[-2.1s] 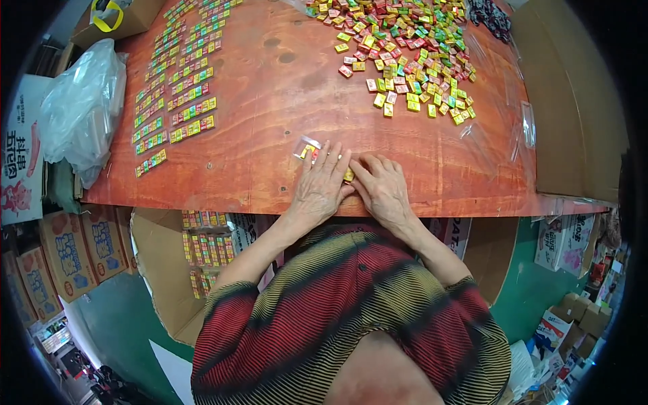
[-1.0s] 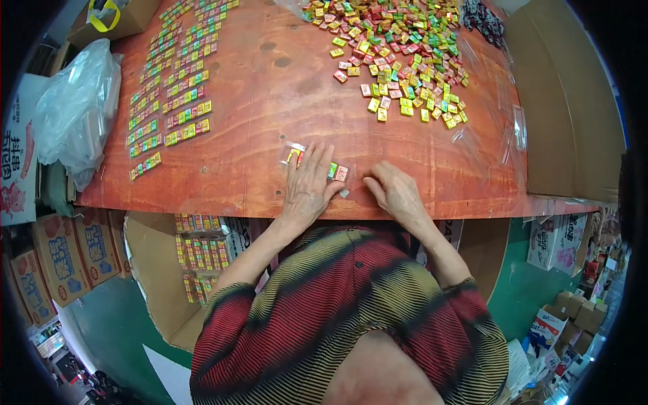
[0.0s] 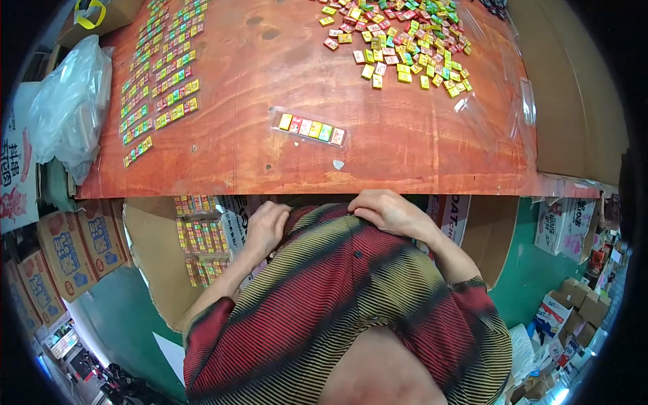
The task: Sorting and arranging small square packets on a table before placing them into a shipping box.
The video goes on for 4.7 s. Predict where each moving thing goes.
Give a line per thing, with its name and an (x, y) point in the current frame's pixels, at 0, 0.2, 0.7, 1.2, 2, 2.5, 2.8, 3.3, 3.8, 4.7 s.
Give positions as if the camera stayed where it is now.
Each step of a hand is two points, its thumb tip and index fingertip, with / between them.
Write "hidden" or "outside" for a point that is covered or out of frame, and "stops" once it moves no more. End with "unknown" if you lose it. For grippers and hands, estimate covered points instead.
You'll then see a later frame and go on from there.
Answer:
clear tray of mixed-colour packets: (309, 129) (309, 129) (309, 129) (309, 129) (312, 129) (306, 133) (305, 133) (307, 133) (190, 170) (139, 171)
left hand: (292, 214)/(290, 210) (309, 193)/(303, 185) (316, 177)/(309, 166) (310, 206)/(308, 199) (324, 144)/(318, 116) (329, 149)/(321, 120) (329, 151)/(321, 122) (338, 151)/(326, 121) (213, 159)/(209, 151) (285, 142)/(285, 122)
right hand: (358, 213)/(353, 206) (344, 210)/(334, 198) (322, 188)/(316, 176) (328, 206)/(323, 199) (348, 129)/(351, 124) (348, 130)/(354, 127) (346, 134)/(350, 130) (348, 128)/(351, 126) (362, 134)/(360, 127) (421, 141)/(426, 129)

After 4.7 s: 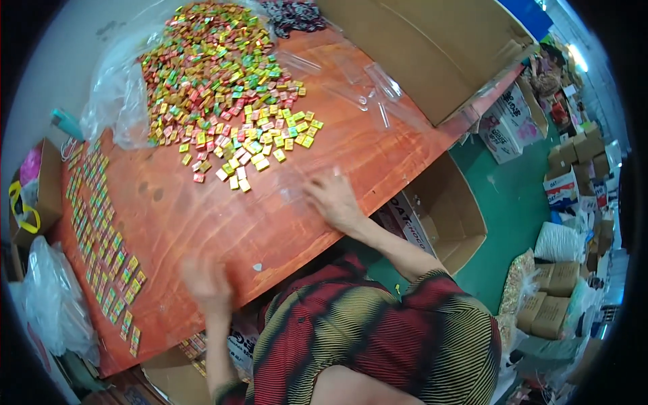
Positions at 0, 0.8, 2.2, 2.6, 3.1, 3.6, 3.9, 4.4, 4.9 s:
clear plastic tray: (283, 197) (274, 220) (231, 251) (236, 245) (238, 247) (237, 248) (236, 248) (230, 247) (243, 241)
clear plastic tray: (407, 114) (407, 114) (407, 114) (407, 114) (400, 115) (380, 125) (358, 152) (346, 161) hidden
left hand: (218, 268)/(208, 254) (269, 250)/(263, 234) (274, 258)/(256, 236) (283, 249)/(281, 230) (280, 249)/(275, 230) (275, 251)/(271, 233) (274, 250)/(267, 229) (257, 252)/(235, 230) (270, 250)/(246, 226)
right hand: (318, 194)/(313, 182) (338, 179)/(339, 173) (319, 187)/(315, 169) (350, 185)/(346, 172) (386, 127)/(386, 114) (383, 122)/(380, 110) (337, 166)/(330, 154) (335, 187)/(331, 166) (313, 230)/(301, 211)

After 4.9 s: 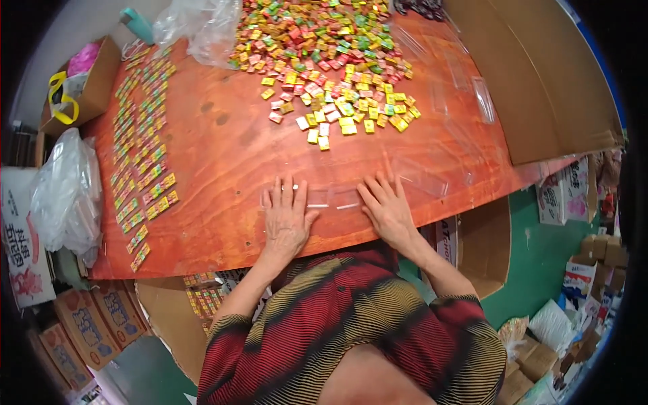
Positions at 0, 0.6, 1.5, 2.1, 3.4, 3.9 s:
clear plastic tray: (297, 196) (288, 211) (288, 211) (296, 217) stops
left hand: (317, 214)/(303, 182) (286, 86)/(271, 65) (289, 115)/(288, 97) (288, 203)/(280, 185) (306, 172)/(301, 146) (300, 180)/(296, 149)
right hand: (367, 211)/(363, 188) (345, 124)/(350, 91) (303, 105)/(294, 86) (285, 153)/(278, 146) (320, 157)/(322, 149) (314, 166)/(312, 146)

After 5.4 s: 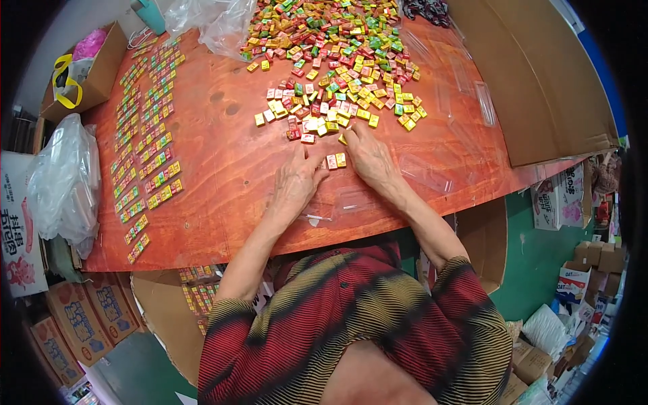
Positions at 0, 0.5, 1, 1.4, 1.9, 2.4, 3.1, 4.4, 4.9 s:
clear plastic tray: (304, 209) (304, 209) (304, 209) (304, 209) (304, 209) (304, 209) (293, 205) (259, 209) (206, 205)
clear plastic tray: (367, 197) (367, 197) (367, 197) (367, 197) (367, 197) (367, 197) (367, 197) (369, 199) (332, 204)
small pink packet: (332, 162) (332, 162) (332, 162) (332, 162) (338, 161) (337, 160) (306, 207) hidden (210, 205)
small yellow packet: (341, 160) (341, 160) (341, 160) (341, 160) (347, 160) (334, 180) (314, 209) hidden (217, 206)
small yellow packet: (343, 139) (347, 140) (322, 161) (326, 160) (329, 160) (329, 159) (298, 203) hidden (203, 204)
small pink packet: hidden (316, 165) (308, 168) (314, 165) (321, 161) (308, 178) (289, 200) hidden (196, 204)
small yellow packet: hidden hidden (370, 119) (373, 133) (355, 159) hidden hidden hidden hidden
left hand: (327, 174)/(326, 156) (320, 176)/(317, 162) (315, 179)/(310, 158) (326, 174)/(322, 152) (326, 174)/(326, 150) (323, 172)/(327, 153) (284, 204)/(282, 186) (299, 227)/(288, 194) (273, 140)/(263, 116)
right hand: (353, 146)/(349, 137) (350, 147)/(353, 137) (360, 130)/(368, 115) (371, 142)/(375, 126) (355, 165)/(355, 150) (345, 169)/(342, 155) (332, 221)/(323, 208) (358, 201)/(355, 182) (299, 139)/(291, 128)

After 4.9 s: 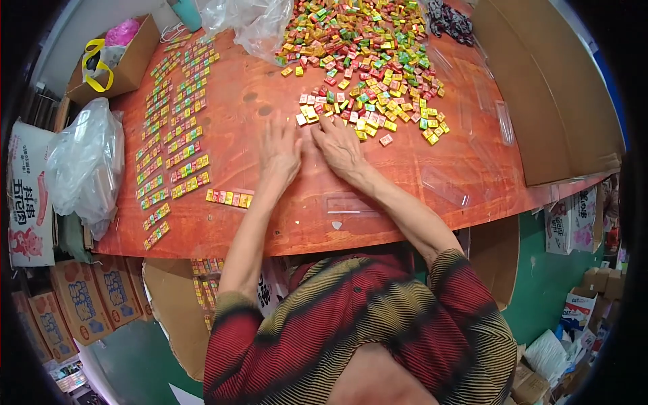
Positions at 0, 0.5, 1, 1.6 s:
small yellow packet: hidden (326, 153) (332, 158) (321, 166)
left hand: (301, 144)/(294, 119) (332, 167)/(331, 140) (332, 167)/(331, 152) (326, 176)/(322, 160)
right hand: (327, 145)/(320, 133) (376, 154)/(368, 139) (362, 163)/(362, 154) (346, 168)/(351, 156)

